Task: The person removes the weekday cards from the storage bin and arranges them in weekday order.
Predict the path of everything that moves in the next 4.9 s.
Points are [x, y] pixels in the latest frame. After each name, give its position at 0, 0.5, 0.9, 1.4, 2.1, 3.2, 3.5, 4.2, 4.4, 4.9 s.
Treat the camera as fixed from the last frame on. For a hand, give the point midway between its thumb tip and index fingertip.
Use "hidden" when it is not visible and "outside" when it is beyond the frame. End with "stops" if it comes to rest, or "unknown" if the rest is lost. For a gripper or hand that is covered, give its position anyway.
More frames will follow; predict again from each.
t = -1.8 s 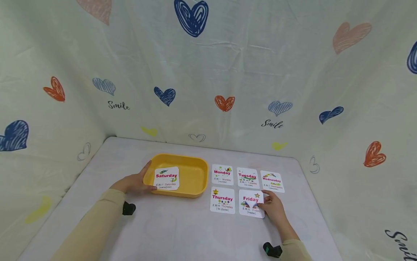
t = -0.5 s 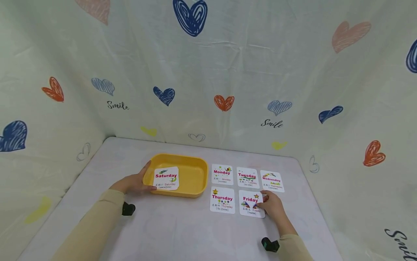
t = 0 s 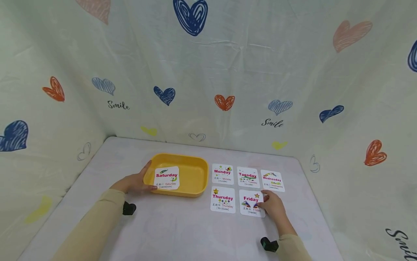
right hand: [260, 201] [259, 199] [242, 193] [219, 184] [185, 184] [173, 177] stops

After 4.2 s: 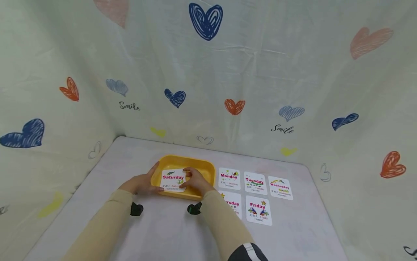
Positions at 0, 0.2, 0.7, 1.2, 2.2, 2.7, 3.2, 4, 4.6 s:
Saturday card: [173, 181] [173, 181] [173, 180] [174, 180] [174, 178] [174, 177] [174, 177] [181, 168] [187, 171]
right hand: [177, 179] [178, 179] [180, 179] [180, 180] [180, 181] [182, 181] [182, 179] [189, 171] [196, 176]

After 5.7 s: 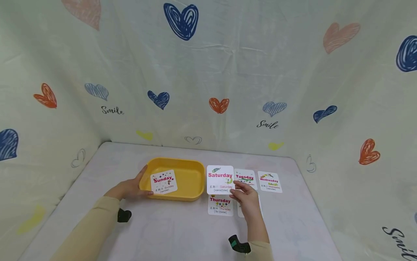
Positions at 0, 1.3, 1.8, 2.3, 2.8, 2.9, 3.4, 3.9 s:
Saturday card: [220, 180] [263, 195] [271, 201] [278, 206] stops
right hand: [231, 187] [276, 202] [283, 210] [291, 215] stops

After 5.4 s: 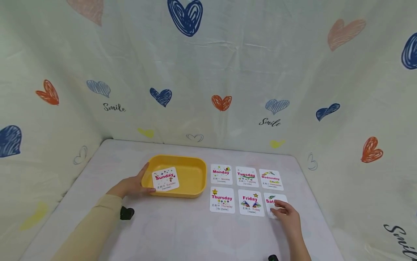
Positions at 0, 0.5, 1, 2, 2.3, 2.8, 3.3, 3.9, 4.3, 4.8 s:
right hand: [274, 208] [251, 201] [220, 201] [183, 187] [178, 182] [173, 178] [170, 178] stops

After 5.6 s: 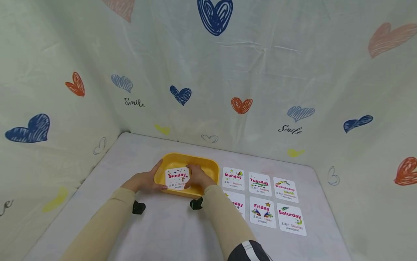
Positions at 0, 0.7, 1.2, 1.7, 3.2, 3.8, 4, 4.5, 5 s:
Sunday card: [178, 178] [177, 180] [178, 178] [186, 175] [223, 206] [230, 222] [233, 228] [233, 233] [233, 235]
right hand: [182, 178] [184, 176] [185, 174] [194, 169] [234, 203] [241, 218] [243, 224] [243, 230] [242, 233]

